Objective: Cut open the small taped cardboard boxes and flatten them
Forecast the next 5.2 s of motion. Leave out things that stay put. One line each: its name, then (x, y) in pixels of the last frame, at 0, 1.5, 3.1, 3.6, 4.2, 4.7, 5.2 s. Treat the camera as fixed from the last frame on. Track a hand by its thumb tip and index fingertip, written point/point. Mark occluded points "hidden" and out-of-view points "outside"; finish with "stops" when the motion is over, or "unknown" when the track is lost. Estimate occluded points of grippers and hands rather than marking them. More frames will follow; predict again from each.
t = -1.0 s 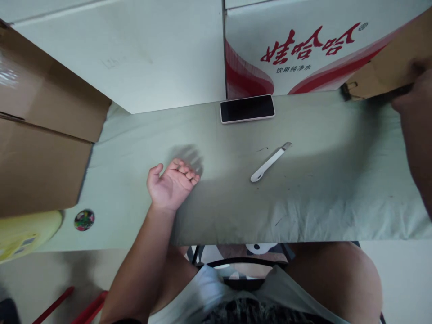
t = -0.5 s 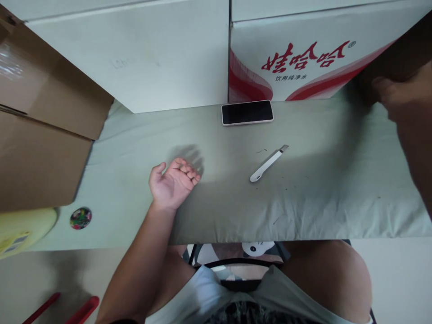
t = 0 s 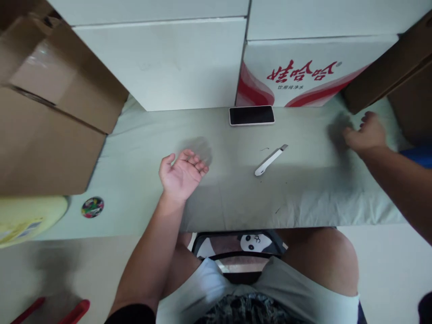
small taped cardboard box: (47, 144) (187, 167) (229, 179) (231, 166) (232, 153) (223, 157) (223, 157)
left hand: (172, 149)/(188, 155) outside (191, 168)/(196, 157) unknown

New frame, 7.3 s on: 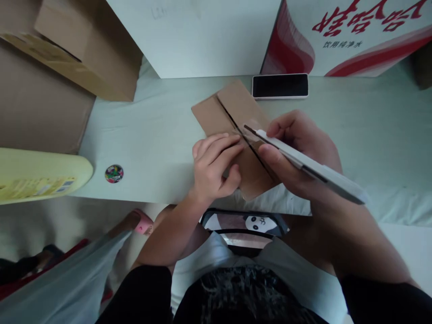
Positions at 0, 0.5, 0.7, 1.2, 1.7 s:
white utility knife: (307, 166) (289, 162) (282, 166) (284, 169) (289, 187)
right hand: (256, 150)/(265, 143) (259, 153)/(256, 142) (257, 154)/(254, 144) (257, 158)/(256, 151) (266, 170)/(262, 166)

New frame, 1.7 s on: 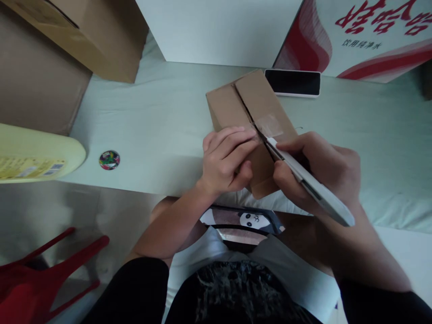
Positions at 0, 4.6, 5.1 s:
small taped cardboard box: (251, 131) hidden (284, 139)

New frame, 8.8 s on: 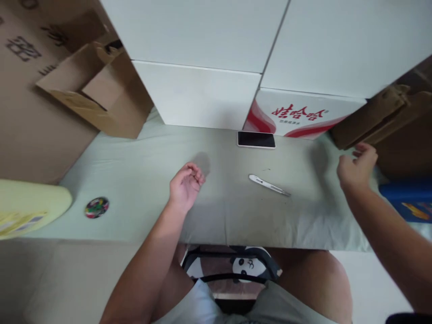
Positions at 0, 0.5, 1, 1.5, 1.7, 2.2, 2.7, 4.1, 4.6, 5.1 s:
white utility knife: (269, 185) (269, 185) (269, 185) (264, 181) (283, 183) (320, 182) (297, 187) (300, 174) (300, 188) (300, 191)
small taped cardboard box with tabbed flaps: (105, 93) (105, 93) (110, 95) (122, 147) (191, 160) (254, 173) (248, 175) (237, 170) (236, 149) (251, 160)
left hand: (192, 171)/(193, 172) (146, 147)/(145, 148) (104, 108)/(91, 105) (90, 202)/(53, 196) (147, 194)/(131, 186) (221, 176)/(221, 173) (217, 178)/(219, 166) (221, 195)/(216, 161) (196, 166)/(201, 157) (220, 172)/(227, 176)

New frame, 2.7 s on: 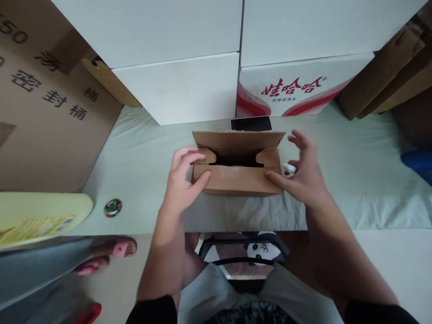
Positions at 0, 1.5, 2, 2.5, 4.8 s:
white utility knife: (289, 169) (294, 156) (288, 170) (286, 174) hidden
small taped cardboard box with tabbed flaps: (238, 164) (229, 160) (224, 139) (244, 148) (236, 162)
left hand: (206, 171)/(205, 159) (212, 186)/(205, 155) (181, 163)/(191, 152) (215, 165)/(224, 167) (253, 198)/(253, 175)
right hand: (265, 172)/(286, 135) (273, 157)/(270, 154) (267, 172)/(266, 142) (262, 174)/(254, 152) unknown

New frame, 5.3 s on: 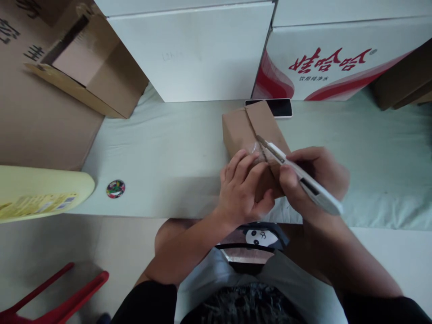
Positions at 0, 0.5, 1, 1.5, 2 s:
white utility knife: (302, 176) (288, 183) (295, 191) (291, 185) (288, 185)
right hand: (280, 165)/(283, 165) (275, 171)/(276, 179) (279, 177)/(281, 188) (275, 172)/(279, 178) (273, 174)/(275, 183)

